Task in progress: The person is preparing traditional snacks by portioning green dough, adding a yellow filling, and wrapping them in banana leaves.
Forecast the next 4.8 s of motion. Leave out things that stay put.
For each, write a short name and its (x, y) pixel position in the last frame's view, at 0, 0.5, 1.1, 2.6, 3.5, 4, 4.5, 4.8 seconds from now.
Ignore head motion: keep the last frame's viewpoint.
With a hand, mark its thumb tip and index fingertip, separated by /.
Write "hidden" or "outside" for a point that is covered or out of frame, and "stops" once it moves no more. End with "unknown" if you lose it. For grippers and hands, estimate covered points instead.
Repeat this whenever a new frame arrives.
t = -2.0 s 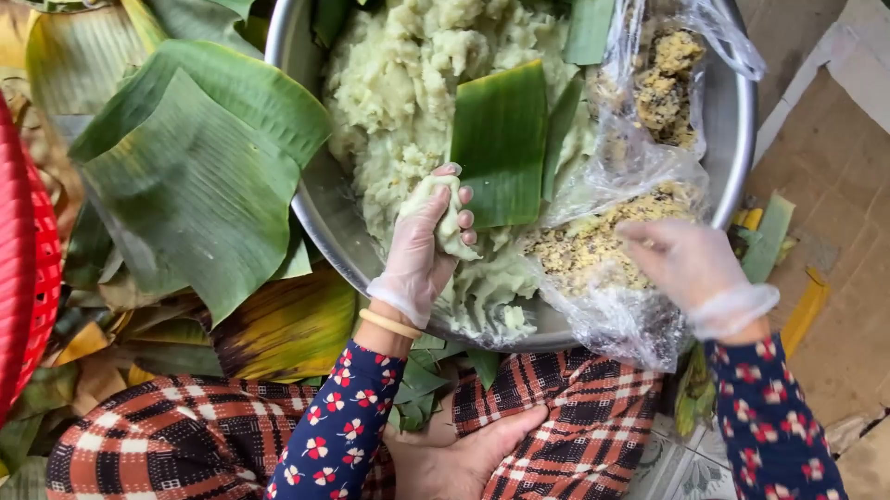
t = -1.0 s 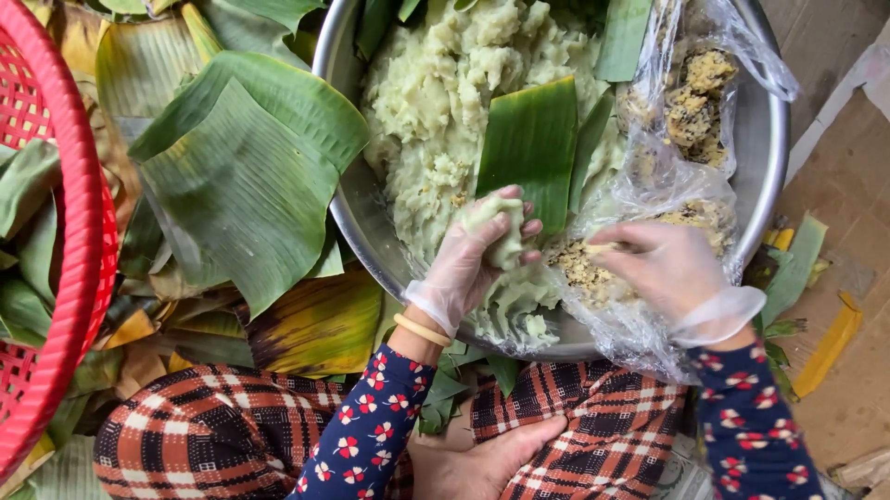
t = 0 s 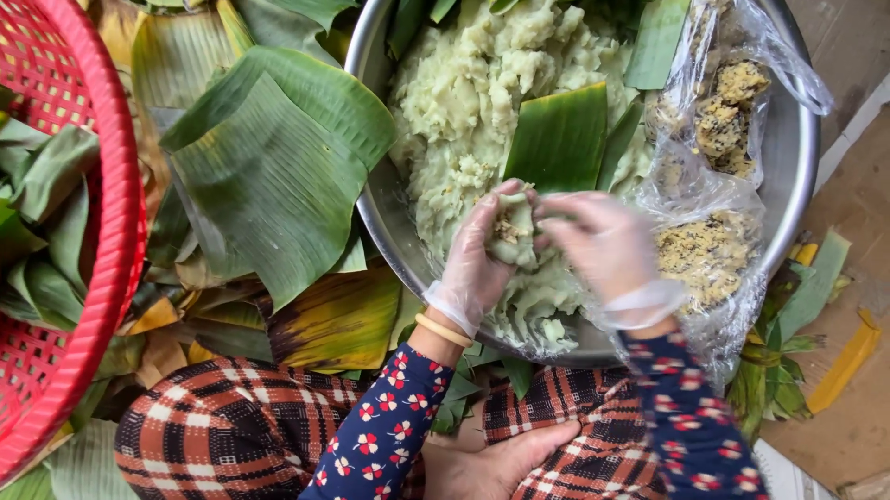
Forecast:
yellow-edged banana leaf piece: (559, 140) (559, 140) (559, 140) (559, 140) (483, 229) (494, 234) (539, 244) (528, 264)
pale green dough portion: (512, 229) (502, 225) (505, 224) (467, 230) (485, 229) (499, 230) (515, 241) (513, 254)
left hand: (494, 196)/(514, 181) (487, 191)/(508, 177) (494, 207)/(509, 185) (455, 192)/(464, 175) (431, 200)/(451, 205) (494, 206)/(491, 187) (499, 208)/(517, 212) (525, 205)/(526, 192)
right hand: (544, 224)/(539, 209) (613, 269)/(607, 264) (496, 227)/(542, 185) (516, 299)/(518, 251) (500, 227)/(510, 174) (494, 238)/(490, 187) (572, 171)/(609, 117) (521, 233)/(523, 221)

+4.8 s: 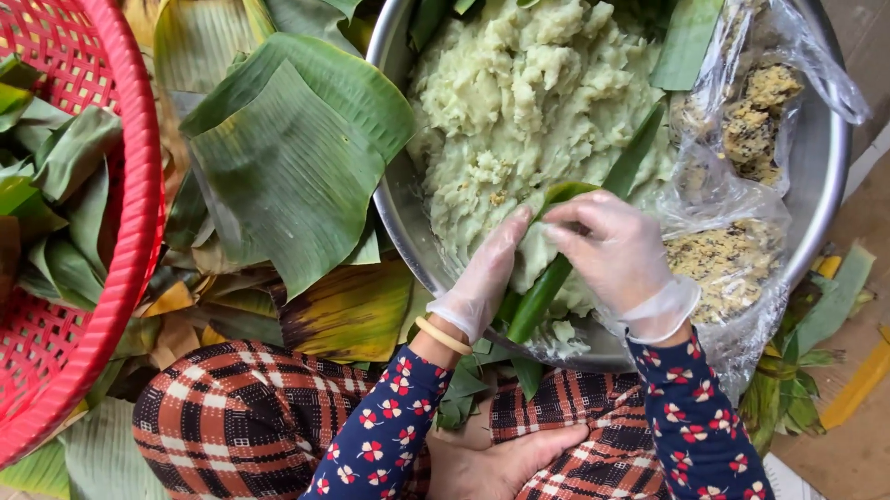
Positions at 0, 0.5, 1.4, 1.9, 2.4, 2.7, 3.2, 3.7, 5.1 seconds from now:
yellow-edged banana leaf piece: (548, 264) (540, 231) (506, 291) (441, 288) (27, 218) stops
torn dark banana leaf piece: hidden hidden hidden hidden hidden hidden outside (527, 72) (527, 72)
ribbed dark banana leaf piece: hidden hidden hidden hidden hidden hidden outside (585, 23) (585, 23)
left hand: (549, 204)/(548, 191) (531, 196)/(531, 192) (502, 216)/(523, 232) (369, 223)/(454, 267) (210, 75)/outside (358, 64)/(372, 12) (437, 86)/(506, 51) (414, 195)/(438, 183) (445, 162)/(509, 156)
right hand: (542, 232)/(545, 220) (560, 260)/(573, 214) (508, 261)/(490, 296) (462, 319)/(462, 275) (503, 321)/(509, 297) (509, 330)/(510, 308) (498, 305)/(499, 288) (462, 270)/(475, 265) (478, 260)/(488, 219)

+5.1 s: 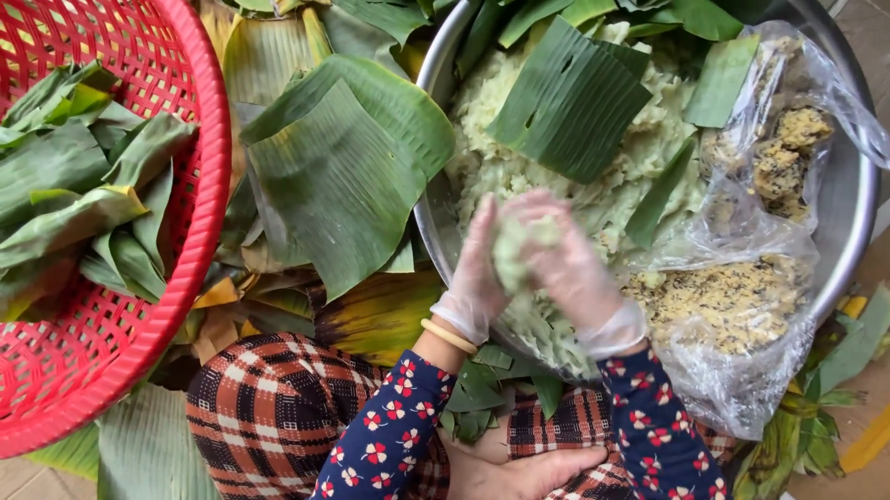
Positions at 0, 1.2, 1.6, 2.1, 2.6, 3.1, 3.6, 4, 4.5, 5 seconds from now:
pale green dough portion: (519, 247) (535, 241) (548, 235) (527, 244) (549, 248) (545, 238) (543, 252) (564, 265) (548, 258) (545, 261)
left hand: (488, 185)/(547, 182) (537, 228)/(540, 204) (541, 221)/(542, 205) (523, 222)/(528, 208) (535, 213)/(541, 202) (535, 215)/(540, 199) (530, 216)/(537, 205) (523, 219)/(565, 222) (535, 234)/(544, 216) (537, 221)/(549, 190)
right hand: (512, 278)/(523, 240) (623, 297)/(631, 272) (716, 292)/(724, 249) (651, 304)/(655, 299) (625, 291)/(620, 274) (689, 286)/(678, 271) (639, 311)/(636, 289) (587, 271)/(580, 254) (547, 252)/(566, 231) (571, 257)/(596, 211)

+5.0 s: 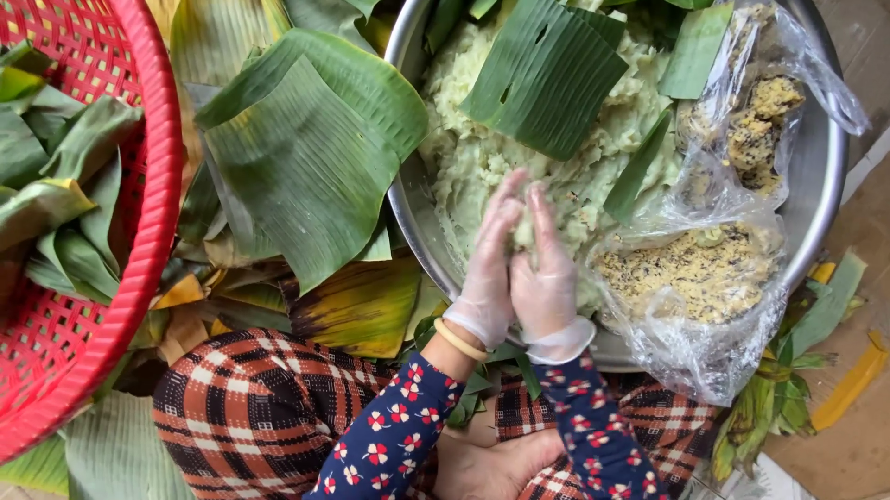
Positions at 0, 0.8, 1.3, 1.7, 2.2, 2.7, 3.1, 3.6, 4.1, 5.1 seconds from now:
torn dark banana leaf piece: (544, 79) (544, 79) (544, 79) (524, 139) (509, 207) (525, 205) (510, 210) (518, 202) (556, 246) (577, 272)
narrow banana leaf strip: (637, 165) (637, 165) (637, 165) (637, 165) (640, 153) (506, 203) (505, 203) hidden hidden hidden
pale green dough portion: (523, 233) (490, 227) (573, 272) (638, 276) (578, 279) (578, 279) (586, 249) hidden hidden (559, 326)
left hand: (514, 196)/(525, 165) (503, 213)/(491, 184) (487, 57)/(463, 33) (511, 150)/(517, 131) (482, 211)/(488, 177) (488, 215)/(495, 181) (515, 213)/(517, 188) (513, 196)/(537, 198) (540, 233)/(558, 239) (530, 262)/(533, 225)
right hand: (549, 231)/(574, 183) (501, 279)/(496, 270) (574, 239)/(554, 237) (617, 262)/(616, 243) (647, 184)/(643, 178) (527, 231)/(533, 230) (574, 214)/(574, 205) (506, 267)/(500, 209) (545, 305)/(541, 242) (560, 305)/(575, 284)

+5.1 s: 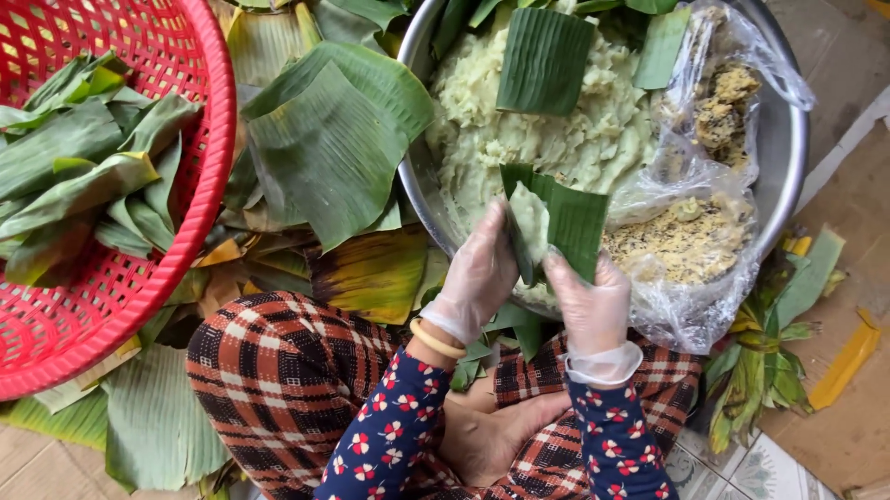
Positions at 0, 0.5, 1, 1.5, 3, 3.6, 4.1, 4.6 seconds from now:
torn dark banana leaf piece: (559, 225) (546, 254) (531, 213) (518, 204) hidden hidden hidden hidden
ribbed dark banana leaf piece: (545, 62) (545, 62) (545, 62) (545, 62) (545, 62) (563, 160) (557, 165) (521, 90)
pale green dough portion: (528, 225) (523, 242) (516, 199) hidden hidden hidden hidden hidden
left hand: (514, 204)/(521, 186) (496, 203)/(520, 221) (500, 180)/(521, 210) (517, 183)/(515, 183) unknown
right hand: (546, 257)/(559, 240) (584, 272)/(595, 242) (535, 264)/(530, 246) (518, 232)/(533, 221) (513, 273)/(526, 245) (513, 270)/(517, 251) (511, 271)/(516, 252) (489, 271)/(492, 275)

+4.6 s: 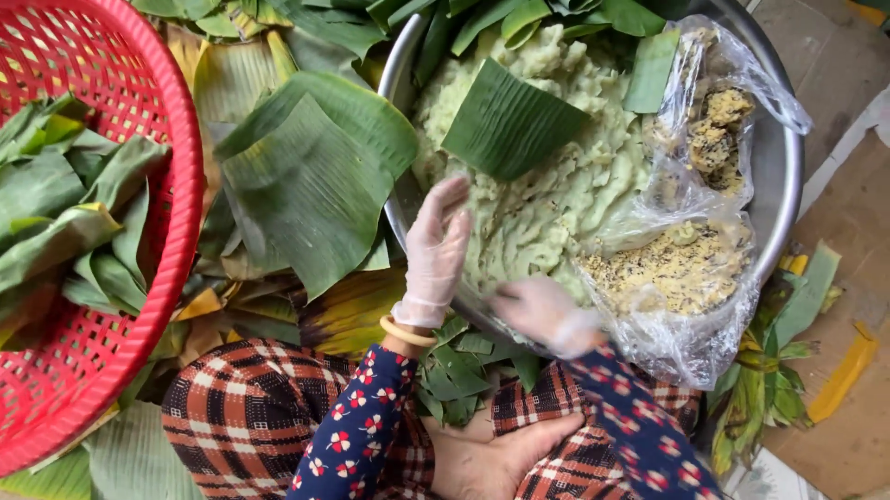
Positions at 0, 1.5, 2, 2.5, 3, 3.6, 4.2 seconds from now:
pale green dough portion: hidden (521, 235) (518, 243) (476, 221) (487, 222) (500, 227) (497, 234)
left hand: (465, 212)/(459, 174) (550, 243)/(535, 202) (556, 252)/(541, 228) (502, 223)/(489, 201) (520, 227)/(503, 199) (525, 225)/(515, 207) (513, 217)/(510, 207)
right hand: (485, 304)/(488, 304) (530, 248)/(532, 222) (545, 250)/(539, 262) (554, 293)/(546, 263) (614, 280)/(617, 275) (585, 275)/(584, 260) (592, 286)/(590, 270)

